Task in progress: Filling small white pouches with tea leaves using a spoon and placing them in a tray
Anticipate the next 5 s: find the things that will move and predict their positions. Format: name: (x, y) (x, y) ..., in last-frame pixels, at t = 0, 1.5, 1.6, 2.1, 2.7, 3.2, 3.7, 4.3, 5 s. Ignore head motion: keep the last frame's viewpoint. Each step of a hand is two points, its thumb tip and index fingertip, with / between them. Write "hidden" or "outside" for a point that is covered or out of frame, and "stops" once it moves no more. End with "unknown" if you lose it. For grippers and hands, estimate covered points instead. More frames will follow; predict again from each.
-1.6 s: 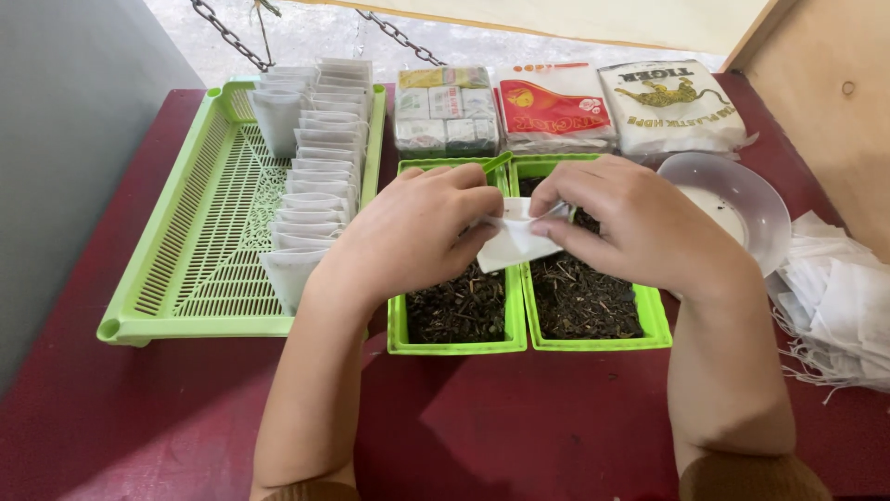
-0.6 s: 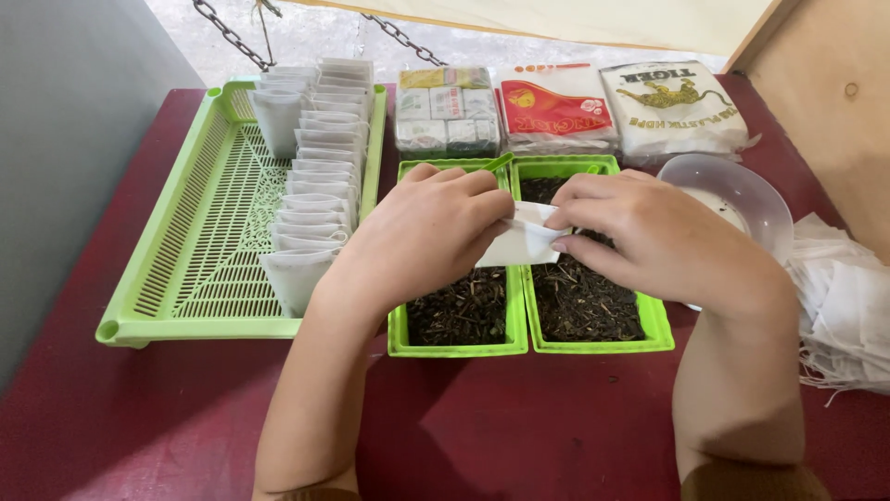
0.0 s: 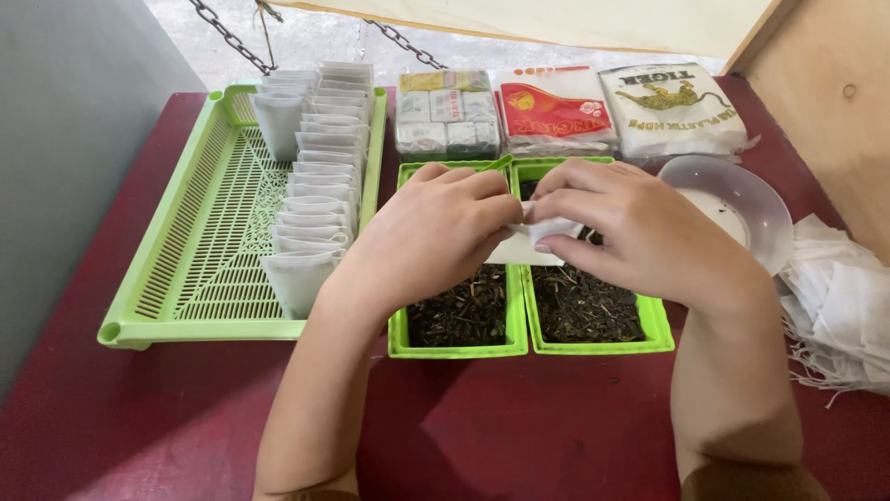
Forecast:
small white drawstring pouch: (528, 238) (518, 241) (520, 248) (523, 242) (523, 232) (521, 224) (528, 234) (522, 224) (528, 205)
left hand: (513, 224)/(499, 230) (507, 231)/(492, 227) (513, 227)/(498, 226) (514, 224)/(506, 223) (503, 222)/(490, 222) (496, 227)/(489, 229) (504, 219)/(500, 209) (490, 208)/(527, 172) (553, 279)/(526, 112)
right hand: (540, 245)/(531, 225) (539, 238)/(546, 239) (539, 242)/(544, 237) (539, 239)/(543, 232) (549, 236)/(552, 230) (544, 241)/(544, 236) (546, 230)/(546, 228) (549, 228)/(553, 228) (544, 216)/(534, 203)

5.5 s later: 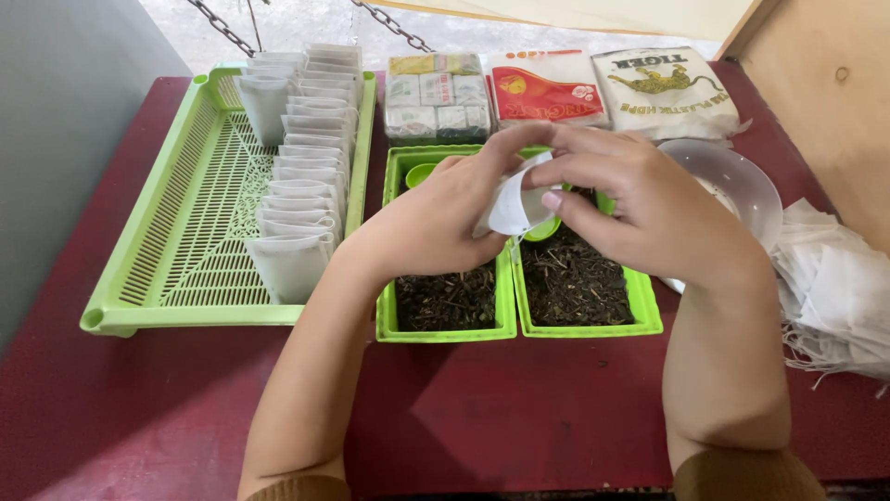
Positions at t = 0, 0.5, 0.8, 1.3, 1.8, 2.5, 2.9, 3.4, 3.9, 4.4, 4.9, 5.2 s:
small white drawstring pouch: (516, 199) (517, 198) (501, 189) (499, 215) (498, 214) (492, 207) stops
green plastic spoon: (547, 223) (547, 223) (547, 223) (551, 211) (550, 188) (559, 223) (554, 200) (551, 205) (551, 211) (554, 224) (556, 233) (556, 234)
left hand: (499, 231)/(546, 137) (519, 243)/(549, 132) (522, 218)/(516, 134) (516, 244)/(511, 171) (515, 242)/(514, 167) (515, 229)/(505, 161) stops
right hand: (550, 201)/(527, 191) (543, 221)/(530, 187) (567, 163)/(556, 156) (556, 204)/(554, 183) (562, 169)/(551, 168) (561, 211)/(557, 204) (575, 185)/(570, 189) (579, 191)/(568, 193) (582, 190)/(570, 195) (577, 200)/(565, 206) (577, 207)/(568, 215) (577, 209)/(568, 217)

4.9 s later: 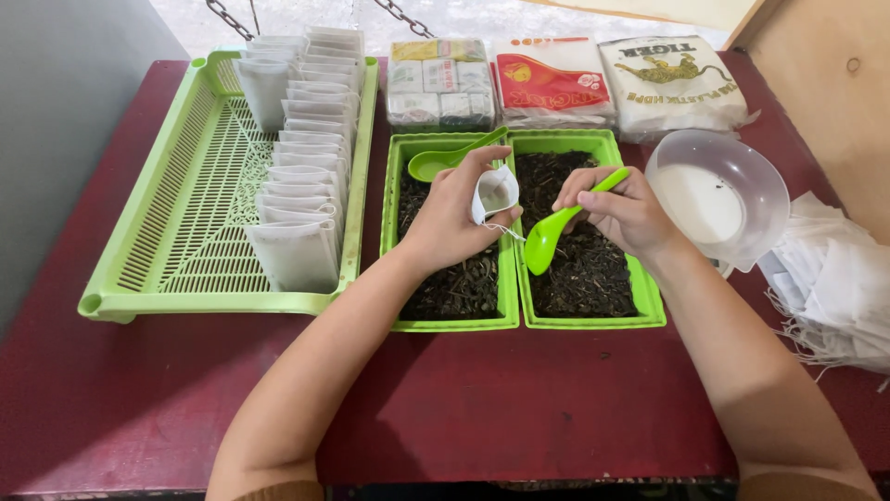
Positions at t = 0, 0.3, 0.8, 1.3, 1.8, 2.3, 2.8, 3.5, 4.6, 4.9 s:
green plastic spoon: (558, 221) (557, 223) (556, 226) (553, 214) (555, 210) (568, 213) (557, 227) (562, 225) (569, 208) (580, 195)
right hand: (579, 196)/(570, 204) (579, 198)/(570, 206) (584, 199)/(571, 206) (582, 190)/(569, 195) (574, 187)/(564, 191) (580, 173)/(574, 191) (554, 196)/(559, 217) (556, 186)/(556, 203) (582, 158)/(576, 175) (603, 141)/(600, 158)

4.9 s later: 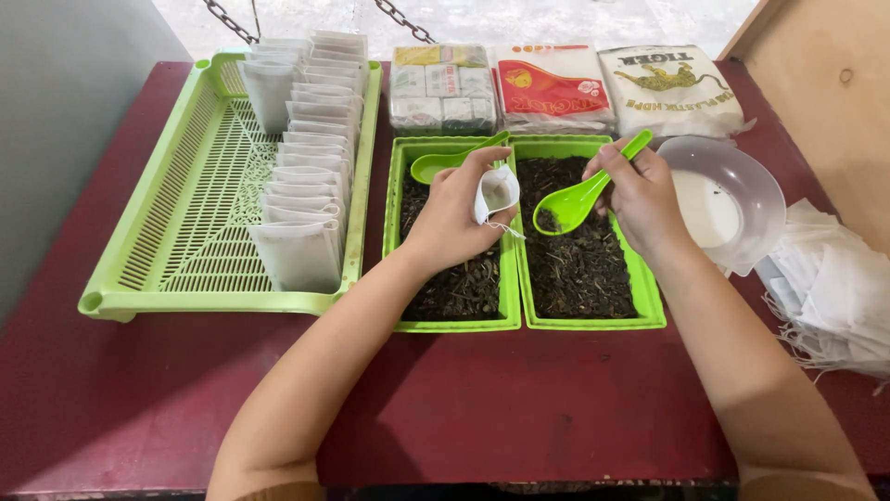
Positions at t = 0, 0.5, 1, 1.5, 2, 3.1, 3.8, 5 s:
green plastic spoon: (581, 196) (571, 166) (555, 159) (557, 150) (555, 151) (546, 153) (538, 151) (577, 217)
right hand: (604, 143)/(601, 160) (584, 116)/(597, 109) (605, 102)/(598, 120) (599, 119)/(597, 125) (590, 127)/(588, 134) (580, 139)/(576, 143) (568, 160)/(559, 162) (569, 187)/(571, 192)

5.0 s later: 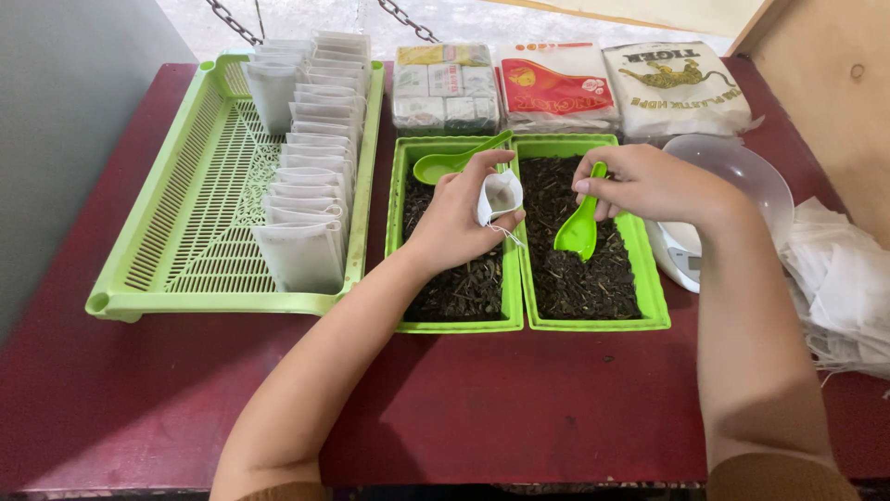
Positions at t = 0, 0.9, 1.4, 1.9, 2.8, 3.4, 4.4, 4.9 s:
green plastic spoon: (583, 218) (601, 178) (594, 158) (575, 150) (566, 149) (563, 150) stops
right hand: (575, 188)/(577, 194) (625, 119)/(627, 134) (639, 96)/(643, 104) (626, 97)/(630, 110) (608, 114)/(607, 120) (604, 119)/(599, 121) (599, 126)/(594, 126) (597, 133)/(593, 129)

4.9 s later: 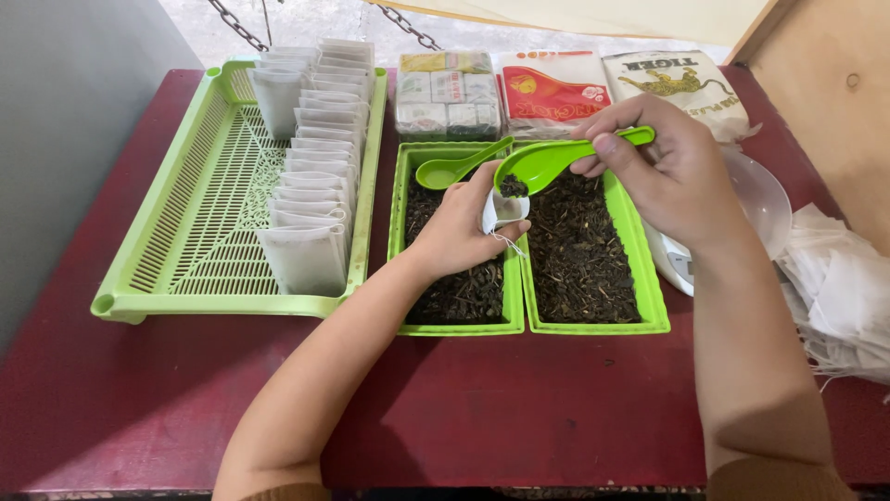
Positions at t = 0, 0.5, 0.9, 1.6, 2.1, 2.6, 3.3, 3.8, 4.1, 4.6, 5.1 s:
small white drawstring pouch: (505, 210) (505, 210) (504, 206) (479, 193) (487, 192) (489, 194) (498, 207) (496, 206) (492, 199) (484, 202) (484, 204)
green plastic spoon: (559, 154) (556, 155) (545, 154) (570, 209) (567, 227) (592, 219) (582, 155) (555, 156) (560, 135) (584, 162) (573, 211)
left hand: (525, 226)/(510, 171) (526, 225)/(513, 172) (525, 220)/(513, 166) (502, 180)/(488, 142) (508, 198)/(493, 147) (510, 203)/(499, 151) (521, 216)/(512, 167) (519, 213)/(508, 165) (512, 205)/(499, 159) (501, 186)/(495, 146) (495, 181)/(496, 147)
right hand: (598, 138)/(593, 135) (595, 145)/(589, 138) (585, 159)/(575, 160) (571, 177)/(567, 181) (575, 198)/(568, 205) (600, 173)/(592, 175) (630, 103)/(631, 117) (587, 140)/(580, 138) (600, 148)/(586, 145) (606, 138)/(594, 141) (584, 180)/(579, 189)

